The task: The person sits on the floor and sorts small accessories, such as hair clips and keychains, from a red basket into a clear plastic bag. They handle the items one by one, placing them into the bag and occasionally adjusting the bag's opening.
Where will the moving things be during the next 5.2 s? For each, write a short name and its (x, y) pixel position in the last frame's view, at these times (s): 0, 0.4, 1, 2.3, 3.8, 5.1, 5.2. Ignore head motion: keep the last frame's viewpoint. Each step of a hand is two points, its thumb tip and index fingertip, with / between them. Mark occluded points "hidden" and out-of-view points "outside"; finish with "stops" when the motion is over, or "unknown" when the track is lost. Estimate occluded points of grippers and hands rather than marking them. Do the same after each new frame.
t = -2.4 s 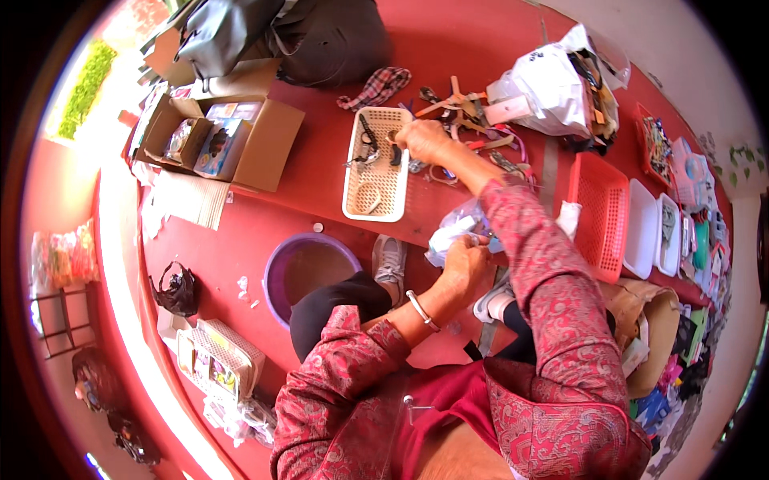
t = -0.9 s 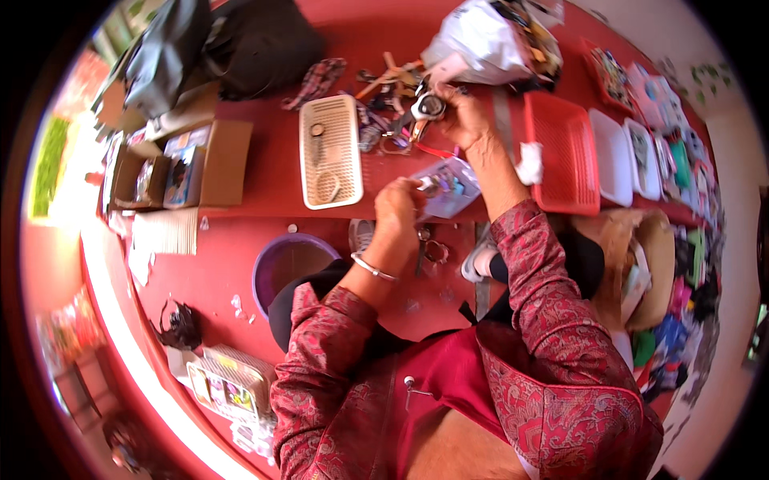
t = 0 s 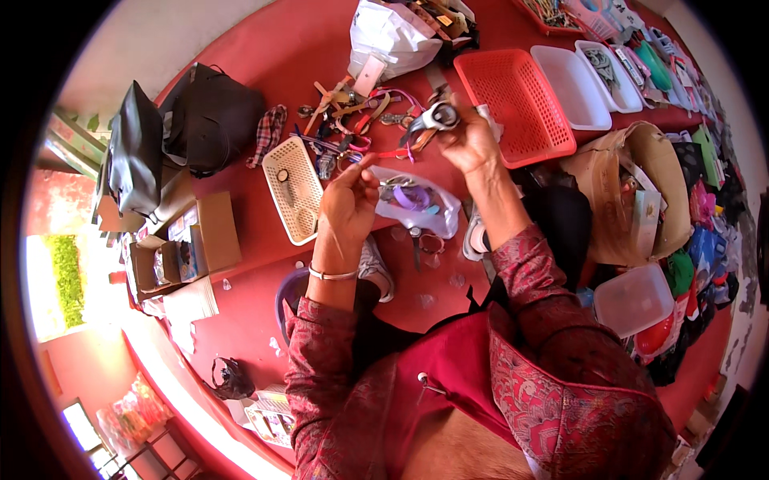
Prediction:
clear plastic bag: (415, 202) (399, 174) (398, 175) (377, 166) (385, 160) (373, 173) (377, 170)
bunch of black and silver watches: (437, 118) (411, 127) (370, 175) hidden hidden hidden hidden
metal-band wristwatch: (285, 182) (285, 182) (285, 182) (285, 182) (288, 187) (267, 136) (272, 124)
white-strap wristwatch: (305, 221) (305, 221) (305, 221) (305, 221) (286, 178) (268, 119) (280, 107)
left hand: (358, 162)/(374, 156) (355, 180)/(359, 169) (351, 183)/(351, 169) (352, 170)/(354, 169) (392, 213)/(406, 200) (340, 194)/(346, 186) (340, 193)/(347, 185)
right hand: (457, 97)/(449, 97) (426, 103)/(420, 107) (379, 160)/(380, 168) (417, 142)/(422, 140) (296, 186)/(289, 181) (285, 137)/(283, 135) (293, 136)/(291, 134)

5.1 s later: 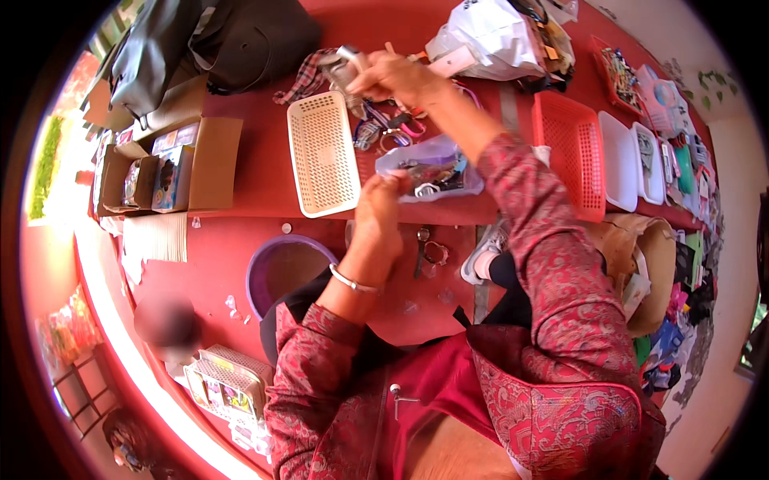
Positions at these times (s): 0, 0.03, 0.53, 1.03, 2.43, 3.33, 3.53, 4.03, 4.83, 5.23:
clear plastic bag: (431, 169) (435, 168) (421, 170) (424, 170) (441, 170) (423, 164) (417, 158) (414, 165) (414, 158) (423, 156)
metal-band wristwatch: (340, 77) (358, 66) (411, 170) hidden hidden hidden hidden hidden hidden hidden
white-strap wristwatch: (353, 58) (379, 52) (419, 152) (412, 175) hidden (417, 165) (412, 167) hidden hidden hidden
left hand: (392, 179)/(402, 172) (392, 177)/(402, 172) (373, 161)/(382, 151) (375, 155)/(385, 149) (436, 127)/(440, 131) (402, 115)/(409, 123) (411, 134)/(408, 146) (435, 127)/(427, 133) (403, 140)/(409, 131) (418, 150)/(413, 150)
right hand: (359, 88)/(355, 85) (372, 92)/(368, 88) (436, 166)/(435, 162) (458, 131)/(462, 119) (442, 134)/(445, 133) (454, 128)/(443, 142) (452, 122)/(439, 133) (406, 165)/(403, 160) (408, 132)/(406, 122) (406, 121)/(403, 137)

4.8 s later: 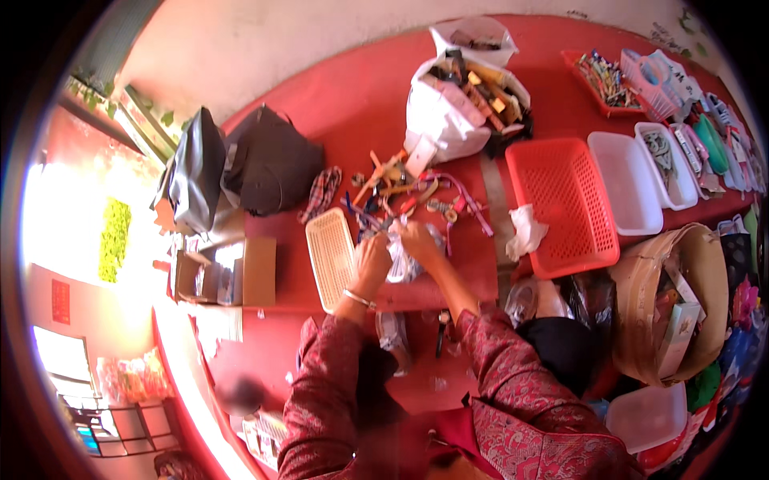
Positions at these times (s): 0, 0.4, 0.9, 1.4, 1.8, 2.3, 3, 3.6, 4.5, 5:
clear plastic bag: (406, 254) (413, 251) (415, 268) (417, 267) (410, 264) (412, 265) (413, 264) (410, 258) (412, 266) (420, 264)
left hand: (381, 244)/(386, 235) (397, 250)/(396, 250) (413, 257)/(415, 257) (406, 254)/(405, 254) (394, 240)/(399, 250) (397, 242)/(394, 250) (391, 240)/(396, 244) (383, 236)/(381, 239) (397, 237)/(398, 242) (401, 231)/(402, 223)
right hand: (396, 232)/(393, 224) (388, 224)/(397, 236) (409, 233)/(396, 226) (400, 238)/(394, 231) (394, 241)/(396, 233) (403, 243)/(397, 239) (397, 236)/(398, 241) (424, 246)/(428, 246) (398, 247)/(399, 243) (412, 246)/(405, 243)

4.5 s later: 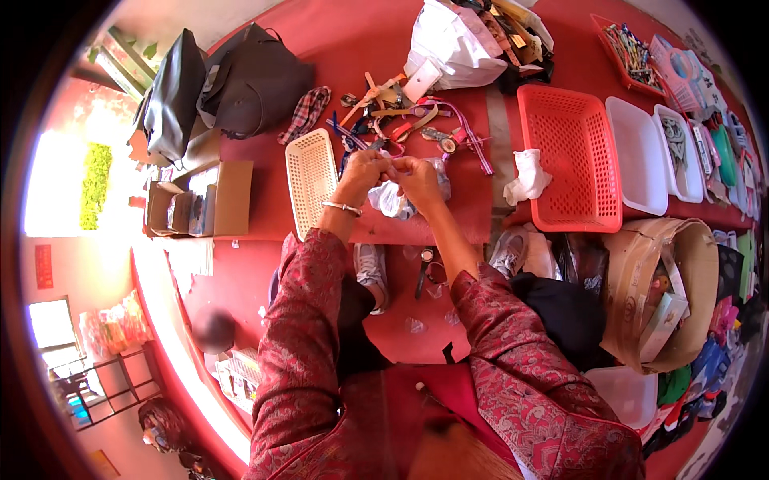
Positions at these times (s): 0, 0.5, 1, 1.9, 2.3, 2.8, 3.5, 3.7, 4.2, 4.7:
left hand: (389, 162)/(390, 167) (394, 155)/(397, 146) (407, 170)/(405, 161) (396, 169)/(391, 171) (398, 172)/(394, 171) (397, 172)/(394, 172) (399, 173)/(396, 175) (400, 174)/(396, 176) (386, 175)/(383, 174) (386, 170)/(391, 155)
right hand: (389, 172)/(390, 168) (404, 173)/(397, 169) (406, 163)/(403, 173) (403, 167)/(402, 160) (407, 169)/(407, 166) (405, 174)/(407, 169) (408, 175)/(408, 178) (406, 176)/(403, 180) (411, 174)/(412, 178) (440, 139)/(438, 147)

